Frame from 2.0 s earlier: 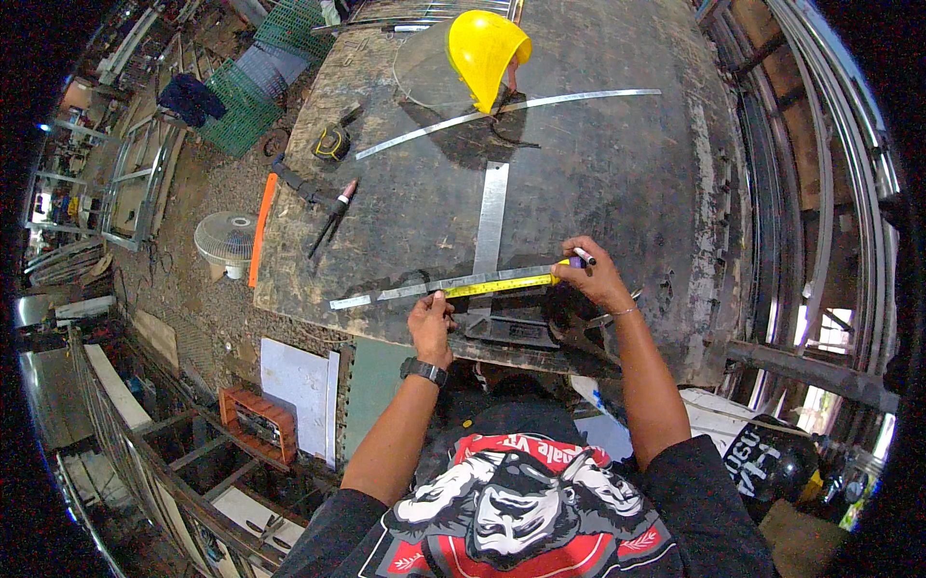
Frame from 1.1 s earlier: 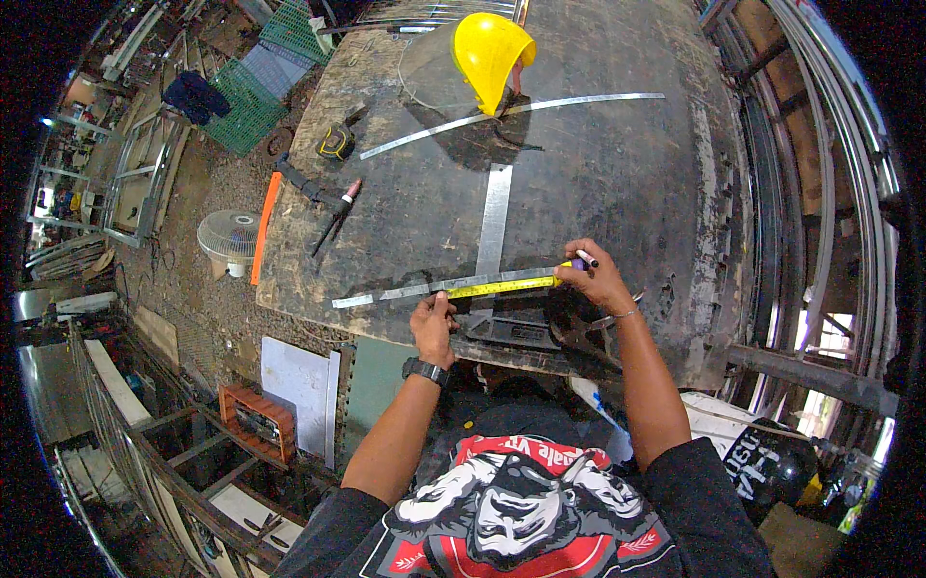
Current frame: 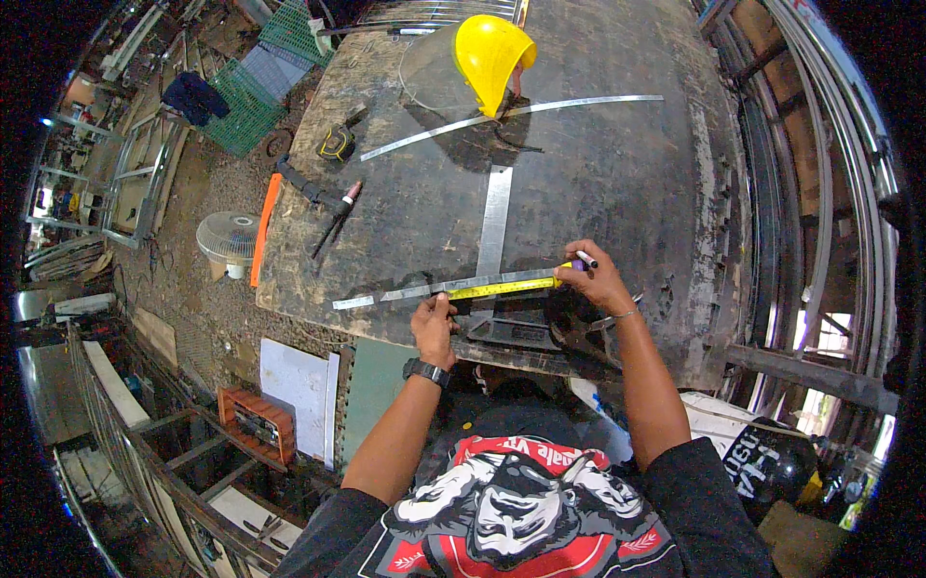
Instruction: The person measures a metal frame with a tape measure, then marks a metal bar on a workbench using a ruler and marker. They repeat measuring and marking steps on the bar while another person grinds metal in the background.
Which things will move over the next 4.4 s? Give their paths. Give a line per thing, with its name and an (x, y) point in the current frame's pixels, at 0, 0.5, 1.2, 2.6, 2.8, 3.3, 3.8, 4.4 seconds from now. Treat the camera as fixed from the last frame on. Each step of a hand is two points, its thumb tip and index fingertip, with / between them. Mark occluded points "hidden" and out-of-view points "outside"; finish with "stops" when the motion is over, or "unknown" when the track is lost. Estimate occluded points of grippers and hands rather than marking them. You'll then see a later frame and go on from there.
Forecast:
yellow and purple tape measure: (570, 267) (560, 310) (498, 346) (514, 419) (530, 439) (553, 393) hidden hidden
white marker pen: (586, 259) (580, 306) (516, 360) (543, 367) (557, 379) (530, 353) (458, 325) (388, 326)
left hand: (442, 294)/(447, 297) (462, 311)/(466, 316) (479, 318)/(496, 328) (492, 377)/(520, 357) (520, 378)/(537, 369) (515, 356)/(512, 347) (455, 346)/(449, 330) (393, 348)/(388, 329)
right hand: (558, 273)/(569, 255) (547, 312)/(562, 282) (484, 344)/(512, 314) (520, 354)/(510, 326) (550, 359)/(518, 329) (551, 333)/(534, 326) (539, 302)/(551, 283) (398, 339)/(405, 320)

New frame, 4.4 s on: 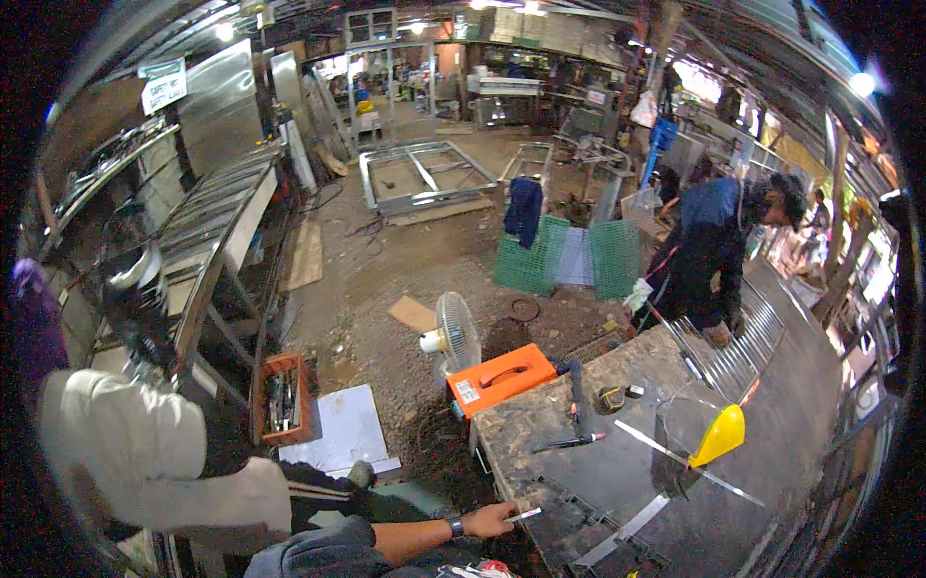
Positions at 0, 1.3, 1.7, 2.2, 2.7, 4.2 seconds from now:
white marker pen: (524, 514) (450, 533) (427, 532) (481, 574) outside outside
left hand: (513, 527)/(519, 515) (440, 543)/(442, 531) (418, 540)/(419, 533) (467, 576)/(478, 571) outside outside
right hand: (540, 530)/(547, 523) (492, 539)/(500, 535) (491, 541)/(500, 539) (493, 548)/(503, 547) outside outside

